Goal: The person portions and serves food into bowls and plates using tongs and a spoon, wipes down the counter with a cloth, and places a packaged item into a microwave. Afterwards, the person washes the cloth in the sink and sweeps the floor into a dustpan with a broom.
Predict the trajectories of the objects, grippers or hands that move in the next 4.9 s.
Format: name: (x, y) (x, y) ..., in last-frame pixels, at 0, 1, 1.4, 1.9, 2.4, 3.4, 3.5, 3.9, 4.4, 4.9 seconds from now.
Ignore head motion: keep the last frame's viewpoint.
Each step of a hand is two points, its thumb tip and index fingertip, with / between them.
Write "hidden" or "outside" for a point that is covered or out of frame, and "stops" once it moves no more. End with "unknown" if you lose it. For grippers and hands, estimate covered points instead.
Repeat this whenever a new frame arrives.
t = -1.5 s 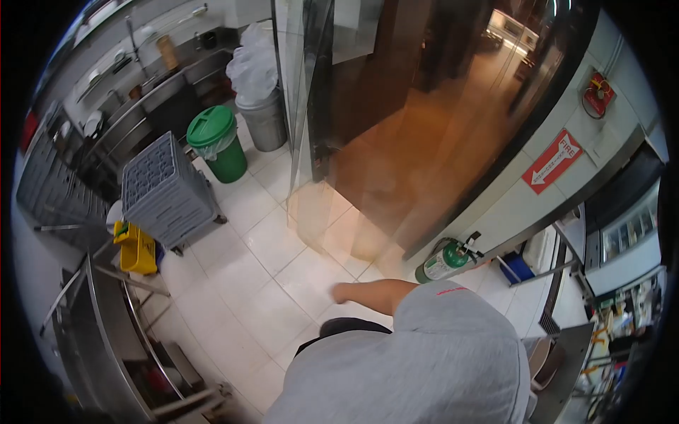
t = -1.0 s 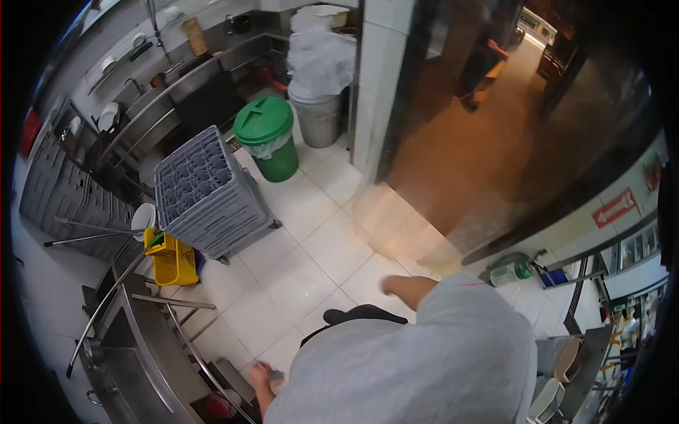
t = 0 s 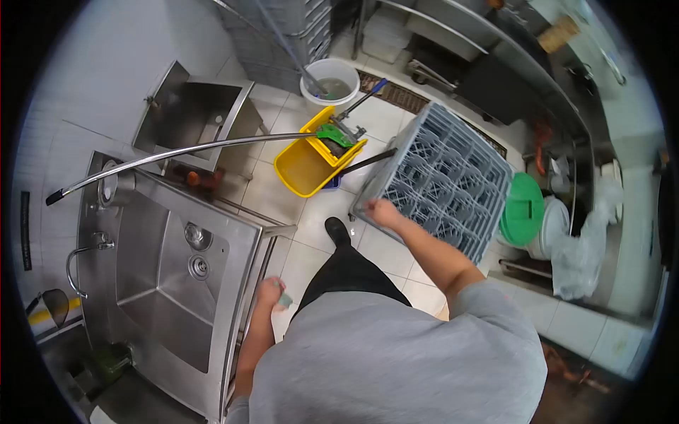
blue long-handled dustpan: (335, 179) (337, 200) (320, 245) (314, 346) outside outside outside outside outside outside
bunched green and pink cloth: (282, 299) (312, 322) (359, 370) (377, 413) outside outside outside outside outside outside
left hand: (278, 288)/(282, 287) (301, 316)/(303, 313) (346, 368)/(346, 366) (362, 422)/(362, 418) outside outside outside outside outside outside
right hand: (368, 214)/(367, 207) (339, 206)/(341, 203) (306, 247)/(311, 243) (324, 403)/(322, 400) outside outside outside outside outside outside

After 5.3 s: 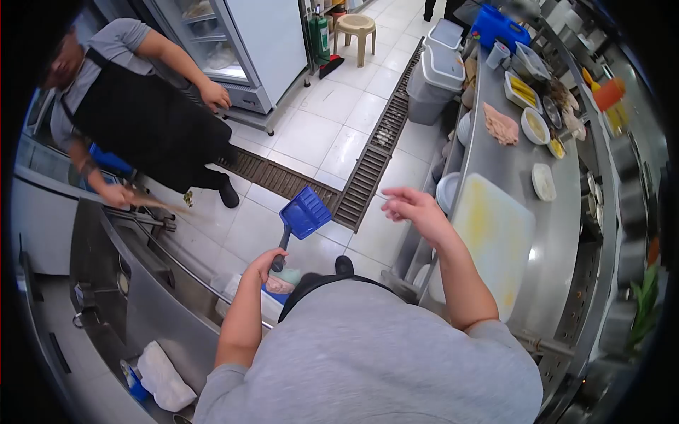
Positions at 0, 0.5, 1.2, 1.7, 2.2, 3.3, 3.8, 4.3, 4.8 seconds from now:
blue long-handled dustpan: (302, 215) (301, 122) (291, 70) (301, 53) (320, 22) (315, 66) (320, 88) stops
red broom: (331, 65) (331, 65) (331, 65) (331, 65) (294, 17) (388, 38) (359, 65) (391, 47) (411, 65)
bunched green and pink cloth: (282, 281) (279, 158) (282, 88) (291, 61) (328, 23) (341, 73) (349, 91) (340, 93) (338, 94)
left hand: (286, 252)/(283, 257) (285, 138)/(282, 146) (284, 78)/(285, 84) (288, 63)/(290, 59) (327, 21)/(324, 27) (329, 70)/(333, 74) (335, 88)/(339, 93) (327, 88)/(330, 93) (327, 91)/(329, 96)
right hand: (392, 203)/(384, 194) (395, 216)/(398, 216) (366, 34)/(368, 34) (358, 11)/(353, 10) outside outside/(360, 4) (341, 20)/(333, 26) (363, 14)/(360, 18) (367, 8)/(367, 18)

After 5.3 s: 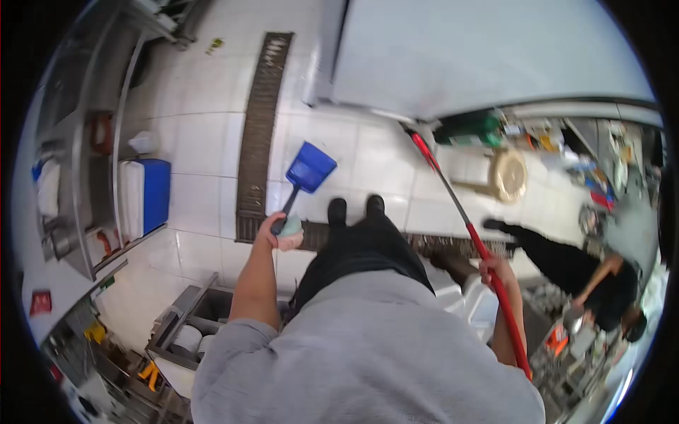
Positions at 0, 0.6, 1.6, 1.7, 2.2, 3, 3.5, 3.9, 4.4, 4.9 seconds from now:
blue long-handled dustpan: (309, 172) (220, 165) (145, 133) (144, 126) (150, 101) (135, 83) (133, 108) (124, 104) (126, 85) (144, 63)
red broom: (474, 235) (344, 108) (132, 50) (132, 54) (147, 37) (149, 28) (161, 3) (147, 44) outside outside
bunched green and pink cloth: (290, 234) (246, 230) (171, 164) (169, 151) (166, 110) (155, 97) (156, 115) (145, 111) (144, 96) (149, 87)
left hand: (282, 215)/(290, 217) (226, 221)/(235, 216) (157, 167)/(165, 161) (156, 155)/(164, 148) (154, 119)/(162, 114) (140, 105)/(148, 104) (142, 126)/(151, 120) (132, 123)/(139, 117) (131, 104)/(139, 97) (141, 85)/(147, 83)
right hand: (482, 264)/(478, 246) (350, 123)/(337, 123) (161, 34)/(157, 37) (152, 44)/(148, 46) (181, 13)/(172, 17) (164, 20)/(163, 21) outside (169, 12)/(161, 26) outside outside

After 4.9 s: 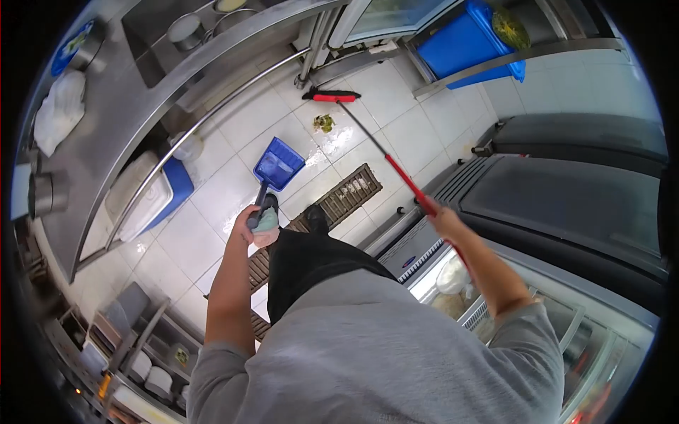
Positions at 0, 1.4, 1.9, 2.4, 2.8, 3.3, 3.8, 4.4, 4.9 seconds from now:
blue long-handled dustpan: (277, 167) (263, 154) (255, 158) (258, 154) (255, 151) (236, 167) (212, 197) (242, 323) (301, 420)
red broom: (398, 170) (371, 175) (321, 241) (408, 146) (337, 219) (399, 189) (411, 91) outside (175, 68)
bunched green and pink cloth: (265, 228) (251, 191) (246, 195) (243, 198) (259, 193) (229, 222) (245, 268) (331, 324) (323, 391)
left hand: (257, 206)/(264, 208) (249, 172)/(249, 177) (247, 173)/(245, 178) (245, 178)/(244, 183) (261, 171)/(259, 176) (226, 204)/(227, 208) (234, 252)/(240, 252) (312, 337)/(312, 329) (321, 405)/(321, 400)
right hand: (428, 216)/(426, 200) (393, 256)/(399, 221) (378, 344)/(374, 300) (404, 179)/(414, 162) (374, 308)/(373, 271) (480, 256)/(476, 244) (414, 91)/(415, 88) (302, 69)/(301, 67) (262, 185)/(258, 179)

